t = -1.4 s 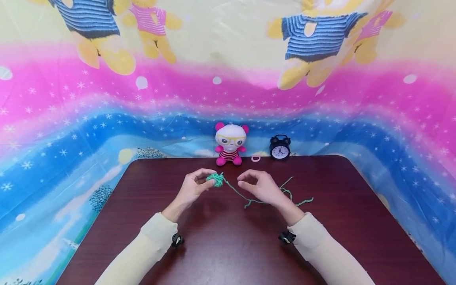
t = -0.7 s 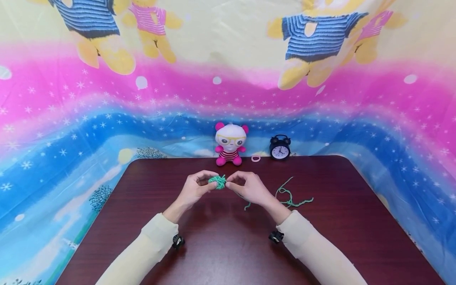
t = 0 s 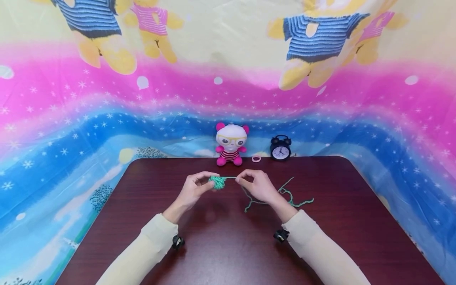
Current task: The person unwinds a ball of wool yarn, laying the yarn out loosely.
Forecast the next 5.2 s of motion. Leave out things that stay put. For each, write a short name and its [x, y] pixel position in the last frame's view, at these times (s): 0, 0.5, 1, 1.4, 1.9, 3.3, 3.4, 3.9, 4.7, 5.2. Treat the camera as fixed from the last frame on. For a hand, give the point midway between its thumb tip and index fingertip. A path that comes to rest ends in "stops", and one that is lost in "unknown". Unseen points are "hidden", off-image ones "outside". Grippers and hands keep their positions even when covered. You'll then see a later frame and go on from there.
green wool yarn ball: [217, 183] [211, 179] [216, 181] [213, 183] [210, 179] [208, 179] [207, 179] [205, 178] [210, 176] [210, 177]
left hand: [219, 179] [215, 177] [218, 180] [214, 179] [211, 177] [209, 176] [208, 175] [207, 174] [211, 175] [213, 177]
right hand: [238, 180] [257, 172] [267, 167] [278, 164] [302, 160] [355, 161] [356, 162] [361, 164] [342, 181] [328, 178]

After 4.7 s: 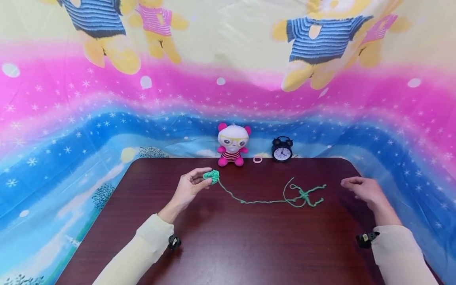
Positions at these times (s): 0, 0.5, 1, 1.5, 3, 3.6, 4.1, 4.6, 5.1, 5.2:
green wool yarn ball: [212, 177] [212, 177] [212, 178] [213, 179] [216, 181] [216, 183] [215, 182] [219, 186] [215, 187] [214, 186]
left hand: [213, 175] [214, 177] [214, 178] [215, 179] [219, 181] [219, 183] [218, 178] [221, 186] stops
right hand: [344, 183] [330, 180] [308, 177] [279, 182] [232, 188] [229, 190] [241, 185] [249, 179] [257, 171] [259, 170]

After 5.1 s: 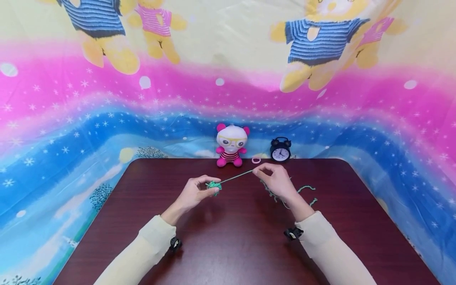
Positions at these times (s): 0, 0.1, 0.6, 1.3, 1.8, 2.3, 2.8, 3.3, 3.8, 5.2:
green wool yarn ball: [214, 187] [213, 186] [214, 185] [210, 181] [208, 183] [206, 183] [211, 184] [208, 185] [205, 180] [211, 182]
left hand: [221, 186] [221, 187] [215, 188] [214, 183] [215, 183] [211, 179] [214, 184] [211, 181] [205, 179] [213, 181]
right hand: [256, 172] [258, 170] [268, 167] [288, 163] [305, 158] [328, 157] [350, 155] [363, 156] [370, 162] [336, 179]

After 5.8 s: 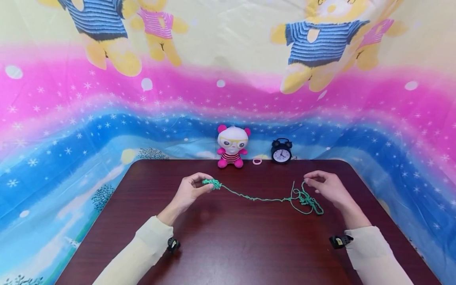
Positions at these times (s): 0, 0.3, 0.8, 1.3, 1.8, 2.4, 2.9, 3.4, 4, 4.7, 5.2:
green wool yarn ball: [212, 184] [213, 185] [215, 186] [216, 187] [218, 188] [219, 190] [214, 188] [213, 192] [213, 188] [210, 186] [210, 186]
left hand: [215, 183] [216, 184] [218, 183] [219, 185] [221, 187] [222, 189] [220, 187] [221, 189] [218, 186] [215, 185] [212, 184]
right hand: [308, 178] [295, 180] [273, 185] [252, 188] [239, 190] [231, 194] [247, 179] [265, 167] [291, 159] [323, 155] [347, 156]

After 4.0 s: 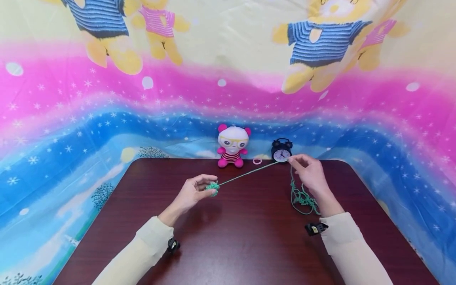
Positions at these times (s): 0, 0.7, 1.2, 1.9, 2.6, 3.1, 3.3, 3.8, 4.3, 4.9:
right hand: [292, 159] [324, 156] [348, 157] [367, 162] [338, 183] [327, 188] [320, 187] [303, 185] [277, 188] [251, 191]

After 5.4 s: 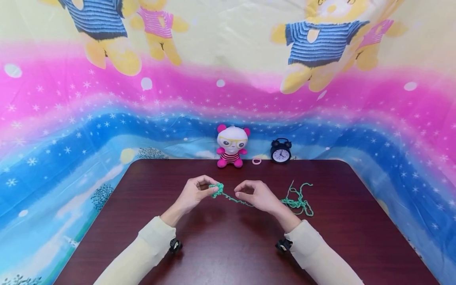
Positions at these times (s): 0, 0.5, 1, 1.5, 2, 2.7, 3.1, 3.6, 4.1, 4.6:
green wool yarn ball: [217, 189] [218, 189] [216, 188] [215, 190] [216, 192] [211, 186] [210, 182] [206, 182] [202, 182] [201, 179]
left hand: [220, 188] [221, 188] [217, 186] [221, 186] [220, 192] [216, 184] [211, 180] [208, 182] [212, 179] [209, 177]
right hand: [237, 194] [228, 196] [235, 192] [249, 182] [254, 180] [273, 174] [284, 171] [297, 170] [314, 166] [341, 166]

